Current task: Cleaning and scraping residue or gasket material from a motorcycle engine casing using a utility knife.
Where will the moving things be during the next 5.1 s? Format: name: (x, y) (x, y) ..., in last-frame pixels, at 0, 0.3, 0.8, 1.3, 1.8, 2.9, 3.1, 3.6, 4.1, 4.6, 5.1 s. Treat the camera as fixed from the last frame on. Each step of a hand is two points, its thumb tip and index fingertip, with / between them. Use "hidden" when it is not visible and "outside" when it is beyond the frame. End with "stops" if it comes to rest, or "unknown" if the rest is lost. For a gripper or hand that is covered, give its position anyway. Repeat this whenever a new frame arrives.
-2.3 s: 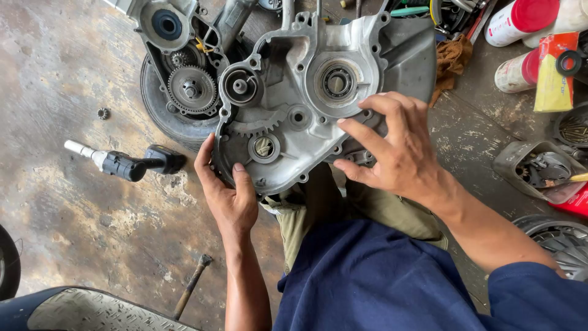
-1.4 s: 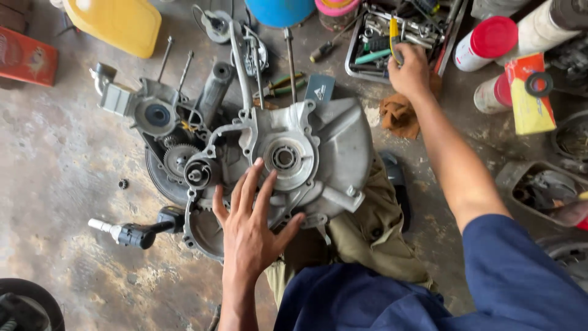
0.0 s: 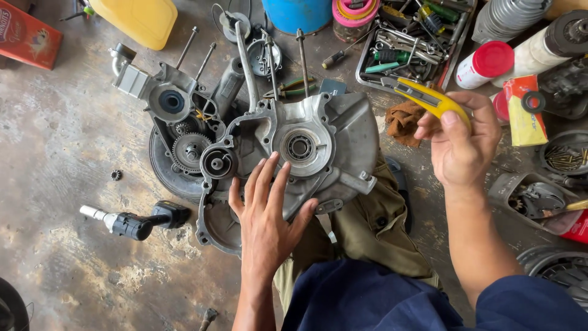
grey aluminium crankcase half with ball bearing: (287, 165) (290, 166) (279, 176) (280, 165) stops
yellow utility knife: (433, 99) (462, 81) (423, 105) (470, 81) (376, 128) (401, 141) (399, 149) (399, 145) (416, 142) (424, 125) (452, 102)
brown rag: (404, 122) (404, 122) (401, 124) (424, 63) (367, 105) (372, 106) (370, 114) (373, 112) (368, 105) (388, 111) (412, 132)
left hand: (318, 201)/(288, 164) (316, 202)/(291, 165) (311, 182)/(293, 181) (319, 140)/(297, 120) (316, 115)/(290, 102) (364, 118)/(364, 84) (376, 130)/(371, 103) (366, 124)/(368, 108) (352, 111)/(359, 95) (368, 111)/(373, 93) (248, 72)/(236, 63)
right hand: (445, 117)/(453, 95) (452, 104)/(467, 85) (415, 112)/(426, 113) (439, 82)/(445, 78) (358, 119)/(370, 122) (376, 138)/(389, 129) (374, 143)/(385, 137) (377, 142)/(390, 135) (392, 142)/(402, 135) (401, 117)/(401, 117) (441, 105)/(446, 101)

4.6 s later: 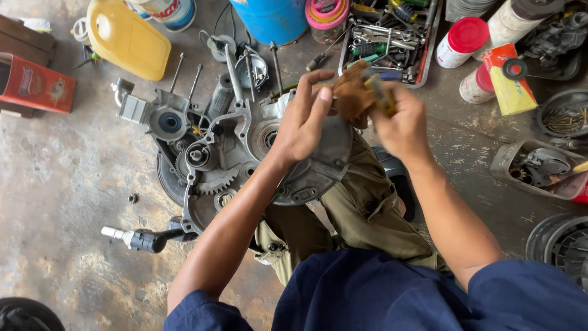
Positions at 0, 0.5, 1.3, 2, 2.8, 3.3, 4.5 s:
grey aluminium crankcase half with ball bearing: (264, 159) (264, 159) (262, 163) (257, 174) (259, 171) (261, 169) (265, 169)
yellow utility knife: (381, 96) (420, 74) (356, 133) (355, 124) (357, 129) (358, 135) (359, 126)
brown rag: (356, 94) (390, 114) hidden hidden (388, 98) stops
left hand: (326, 91)/(331, 76) (217, 77)/(206, 72) (259, 107)/(242, 98) (264, 126)/(247, 100) (262, 121)/(239, 116) (263, 121)/(238, 120) (262, 123)/(242, 109)
right hand: (366, 96)/(366, 96) (411, 83)/(415, 79) (334, 138)/(345, 114) (321, 129)/(322, 105) (321, 136)/(322, 119) (317, 137)/(318, 126) (320, 140)/(323, 118)

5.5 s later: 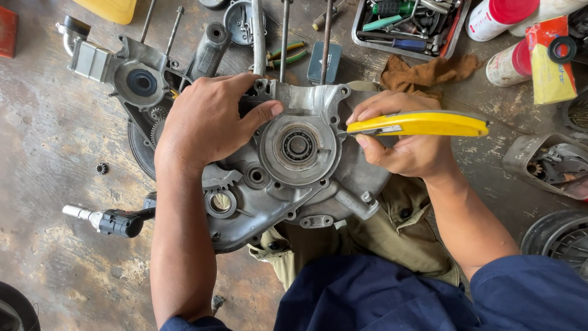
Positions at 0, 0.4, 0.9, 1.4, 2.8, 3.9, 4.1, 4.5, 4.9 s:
yellow utility knife: (417, 123) (412, 123) (410, 116) (413, 110) (415, 120) (427, 136) (442, 123) (449, 123) (440, 172)
left hand: (278, 104)/(247, 93) (277, 105)/(247, 90) (278, 105)/(246, 87) (276, 105)/(245, 78) (278, 105)/(248, 83) (281, 107)/(248, 92) (283, 107)/(250, 97) stops
right hand: (357, 140)/(364, 119) (355, 137)/(362, 112) (353, 133)/(357, 111) (353, 133)/(360, 112) (357, 137)/(360, 115) (370, 161)/(367, 146) (382, 142)/(389, 121) (392, 130)/(402, 106) (378, 174)/(386, 154)

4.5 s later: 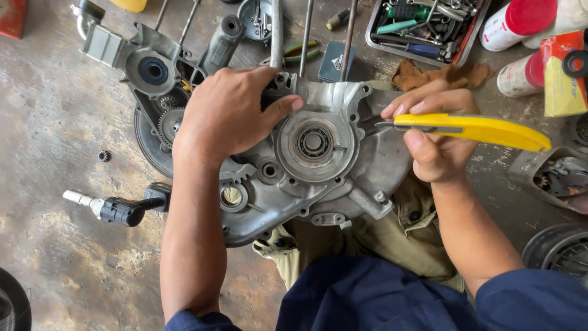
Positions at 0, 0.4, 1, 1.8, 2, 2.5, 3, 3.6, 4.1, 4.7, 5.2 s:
yellow utility knife: (470, 128) (457, 176) (423, 200) (403, 226) (375, 237) (357, 242) (354, 244) (364, 247) (366, 242) (383, 233) (387, 234)
left hand: (299, 99)/(264, 94) (304, 104)/(264, 94) (271, 81)/(260, 68) (202, 163)/(192, 123) (204, 163)/(193, 123) (205, 162)/(193, 124) stops
right hand: (411, 132)/(423, 108) (393, 175)/(404, 155) (368, 180)/(378, 173) (358, 192)/(370, 190) (339, 202)/(355, 203) (325, 198)/(345, 208) (322, 201)/(343, 211) (332, 197)/(350, 208) (335, 197)/(352, 203) (342, 193)/(345, 191) (344, 189)/(346, 194)

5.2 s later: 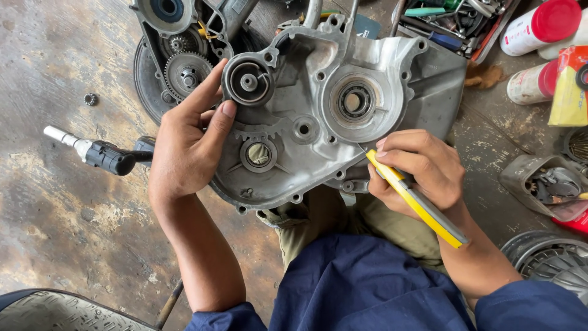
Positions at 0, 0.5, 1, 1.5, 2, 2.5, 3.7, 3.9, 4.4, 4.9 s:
grey aluminium crankcase half with ball bearing: (332, 120) (332, 120) (332, 119) (347, 117) (350, 122) (360, 122) stops
yellow utility knife: (416, 199) (476, 170) (512, 95) (550, 84) (467, 185) (458, 193) (467, 189) (470, 187) (471, 183) (473, 183)
left hand: (230, 106)/(222, 64) (235, 113)/(223, 65) (238, 135)/(231, 86) (260, 161)/(246, 119) (270, 166)/(252, 110) (283, 173)/(261, 91) stops
right hand: (373, 153)/(381, 154) (414, 140)/(434, 127) (460, 76)/(475, 55) (478, 47)/(509, 29) (409, 147)/(431, 140) (406, 153)/(424, 147) (409, 149)/(416, 146) (410, 147)/(411, 148) (409, 146)/(413, 148) (410, 144)/(416, 143)

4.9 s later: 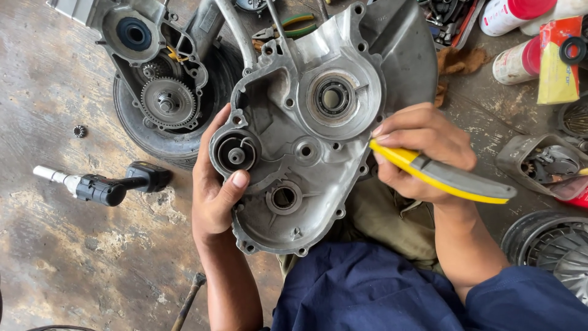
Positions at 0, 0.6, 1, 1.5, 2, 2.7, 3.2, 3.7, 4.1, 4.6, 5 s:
yellow utility knife: (438, 175) (431, 177) (412, 183) (405, 184) (398, 190) (400, 189) (402, 189) (407, 188) (404, 188) (400, 191) (470, 161)
right hand: (375, 143)/(380, 141) (365, 144)/(371, 141) (351, 148)/(363, 144) (347, 151)/(360, 145) (341, 153)/(353, 150) (344, 152)/(356, 146) (350, 151)/(361, 143) (349, 150)/(361, 142) (350, 151)/(359, 143) (348, 154)/(356, 147) (407, 137)/(431, 122)

